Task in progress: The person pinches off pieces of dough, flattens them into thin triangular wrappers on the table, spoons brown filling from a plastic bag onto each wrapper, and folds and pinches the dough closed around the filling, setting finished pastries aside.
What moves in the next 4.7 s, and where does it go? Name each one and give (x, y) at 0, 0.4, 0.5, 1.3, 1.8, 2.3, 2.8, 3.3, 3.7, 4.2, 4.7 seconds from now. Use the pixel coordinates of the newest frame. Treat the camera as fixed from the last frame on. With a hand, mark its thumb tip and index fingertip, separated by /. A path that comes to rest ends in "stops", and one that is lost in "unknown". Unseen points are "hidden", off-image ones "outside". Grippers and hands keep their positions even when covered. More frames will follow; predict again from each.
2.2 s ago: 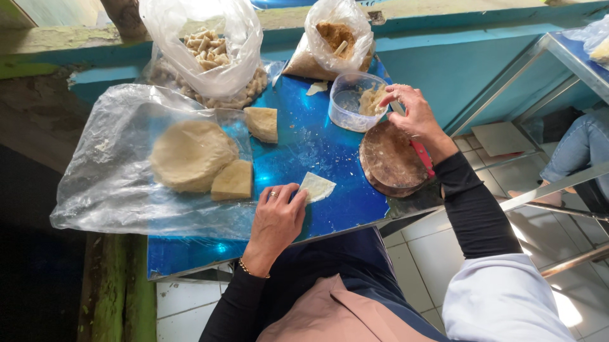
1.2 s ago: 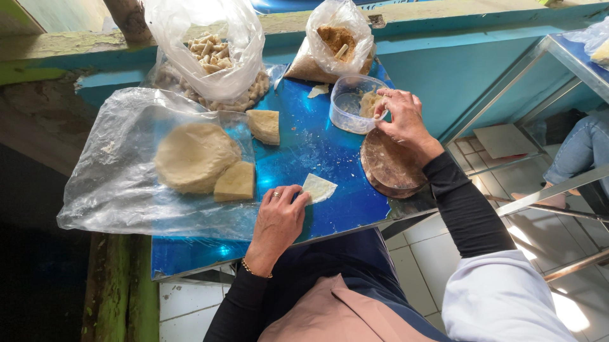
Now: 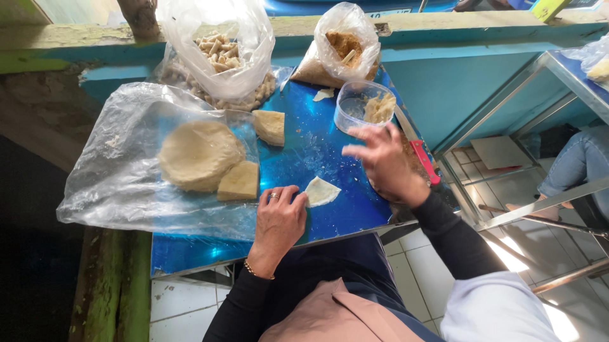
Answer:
small plastic spoon: (348, 58) (353, 56) (355, 56) (363, 53) (361, 59) (341, 154) (331, 184) (328, 185) (349, 154) (350, 64) (351, 64)
left hand: (302, 207)/(305, 196) (303, 212)/(306, 195) (307, 212)/(311, 192) (307, 211)/(306, 190) (307, 210)/(305, 192) (302, 209)/(301, 194) (307, 205)/(318, 187) (306, 207)/(320, 192) (300, 207)/(304, 193) (307, 204)/(305, 198) (301, 202)/(297, 200)
right hand: (365, 159)/(346, 152) (345, 57)/(346, 49) (349, 59)/(344, 60) (375, 47)/(374, 51) (373, 51)/(372, 55) (359, 144)/(355, 148) (342, 178)/(339, 175) (343, 179)/(339, 174) (366, 141)/(361, 144) (355, 52)/(350, 50) (334, 195)/(339, 191)

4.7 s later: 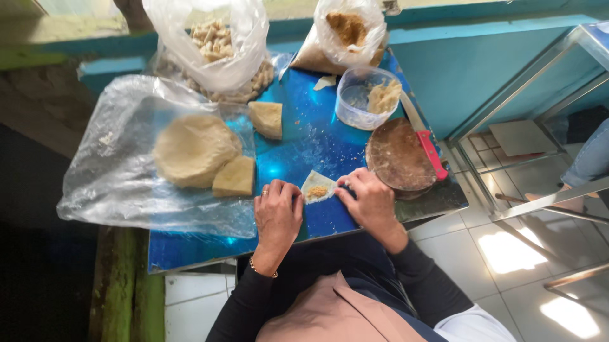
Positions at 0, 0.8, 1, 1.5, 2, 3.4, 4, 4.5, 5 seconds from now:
thin triangular dough wrapper: (318, 187) (316, 183) (315, 181) (315, 180) (314, 178) (315, 172) hidden hidden hidden
left hand: (302, 195)/(298, 193) (313, 200)/(312, 193) (311, 194)/(311, 192) (311, 179)/(306, 175) (313, 184)/(310, 181) (309, 169)/(309, 168) (266, 71)/(255, 62) (263, 121)/(268, 109) (265, 122)/(265, 120)
right hand: (336, 188)/(341, 183) (325, 201)/(322, 187) (321, 198)/(320, 189) (322, 185)/(320, 180) (316, 179)/(319, 173) (330, 180)/(318, 167) (343, 161)/(341, 143) (336, 166)/(332, 151) (337, 164)/(333, 152)

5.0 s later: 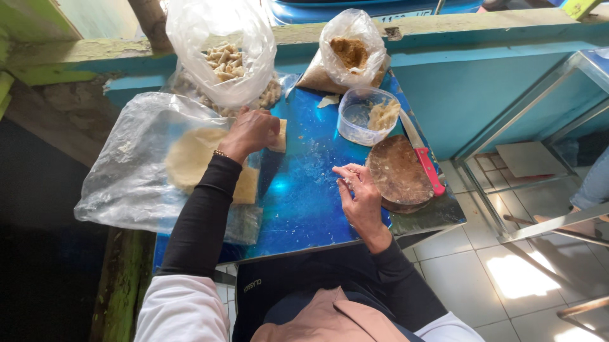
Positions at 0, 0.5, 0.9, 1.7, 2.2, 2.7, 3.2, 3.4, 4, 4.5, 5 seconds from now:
thin triangular dough wrapper: hidden hidden (276, 119) (298, 141) (304, 140) (314, 187) (318, 198) (318, 198) (303, 192) (307, 176) (307, 176)
thin triangular dough wrapper: hidden hidden (275, 119) (296, 140) (298, 137) (274, 135) (285, 141) (312, 157) (264, 181) (259, 185) (315, 203)
left hand: (272, 138)/(273, 136) (276, 129)/(275, 131) (269, 114)/(272, 111) (294, 125)/(293, 121) (282, 131)/(283, 128) (263, 124)/(263, 121) (277, 131)/(279, 128) (295, 144)/(299, 141) (252, 168)/(251, 164) (248, 173)/(246, 168) (300, 198)/(298, 189)
right hand: (339, 179)/(335, 168) (337, 180)/(333, 171) (315, 170)/(296, 148) (296, 140)/(300, 132) (318, 128)/(312, 128) (326, 191)/(323, 186) (334, 191)/(328, 179) (334, 170)/(334, 159) (301, 195)/(305, 189) (334, 176)/(336, 170) (336, 189)/(331, 183)

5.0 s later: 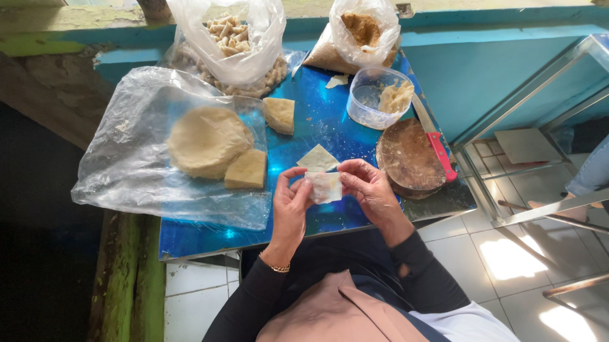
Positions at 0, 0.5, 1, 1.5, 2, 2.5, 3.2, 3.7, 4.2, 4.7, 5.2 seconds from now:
thin triangular dough wrapper: (324, 187) (319, 202) (329, 178) (334, 197) stops
left hand: (307, 183)/(304, 173) (313, 186)/(307, 174) (313, 193)/(319, 185) (324, 222)/(324, 213) (330, 233)/(327, 219) (330, 231)/(329, 218) (323, 222)/(325, 211) stops
right hand: (344, 174)/(338, 167) (320, 189)/(317, 176) (345, 174)/(342, 170) (392, 124)/(383, 110) (371, 77)/(374, 59) (411, 133)/(406, 120) (384, 149)/(370, 142) (354, 191)/(336, 179) (342, 186)/(333, 178) (332, 186)/(327, 180) (324, 179)/(325, 175)

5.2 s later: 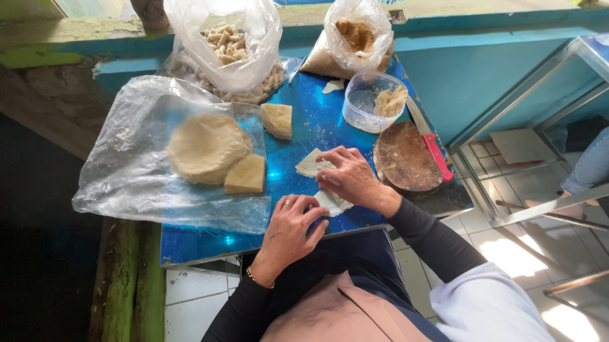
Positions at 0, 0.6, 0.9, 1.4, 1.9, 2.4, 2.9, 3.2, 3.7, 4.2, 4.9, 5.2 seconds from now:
small plastic spoon: (362, 54) (362, 54) (362, 54) (362, 54) (362, 54) (362, 54) (362, 53) (366, 52) (377, 50) (379, 50) (347, 192) (351, 197)
left hand: (325, 223)/(325, 213) (324, 222)/(324, 213) (309, 183)/(313, 174) (305, 177)/(312, 166) (305, 179)/(313, 166) (305, 182)/(313, 167) (304, 196)/(314, 179) (312, 205)/(321, 188) (312, 206)/(320, 190) (311, 201)/(318, 186) (318, 203)/(322, 187) (326, 214)/(335, 198)
right hand: (322, 183)/(323, 179) (331, 164)/(332, 161) (337, 144)/(321, 141) (343, 137)/(326, 134) (370, 122)/(358, 110) (389, 110)/(392, 105) (366, 48)/(365, 49) (371, 42)/(373, 49) (398, 42)/(394, 48) (404, 45)/(400, 51) (372, 186)/(367, 186) (373, 195)/(367, 191)

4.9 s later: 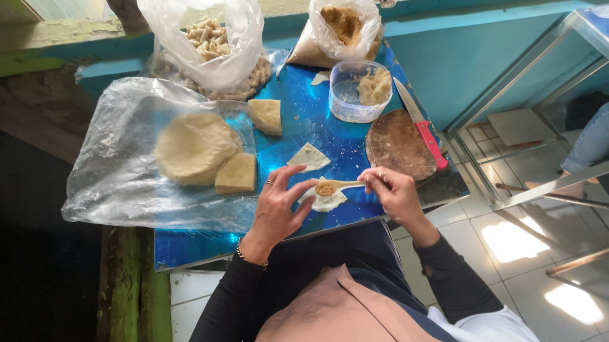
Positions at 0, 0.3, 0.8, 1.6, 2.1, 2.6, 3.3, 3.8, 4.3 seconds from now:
small plastic spoon: (341, 185) (344, 190) (341, 190) (342, 187) (381, 46) (357, 36) (354, 37) stops
left hand: (312, 198)/(315, 181) (321, 209)/(329, 191) (322, 210)/(324, 196) (322, 211)/(328, 197) (317, 212)/(317, 199) (309, 208)/(305, 201) (304, 203)/(297, 199) (312, 200)/(307, 199) (320, 214)/(319, 203)
right hand: (367, 177)/(362, 178) (368, 186)/(361, 182) (369, 189)/(361, 181) (373, 181)/(366, 179) (424, 38)/(417, 42) (361, 48)/(359, 28) (343, 203)/(348, 197) (341, 202)/(341, 191) (332, 218)/(330, 200)

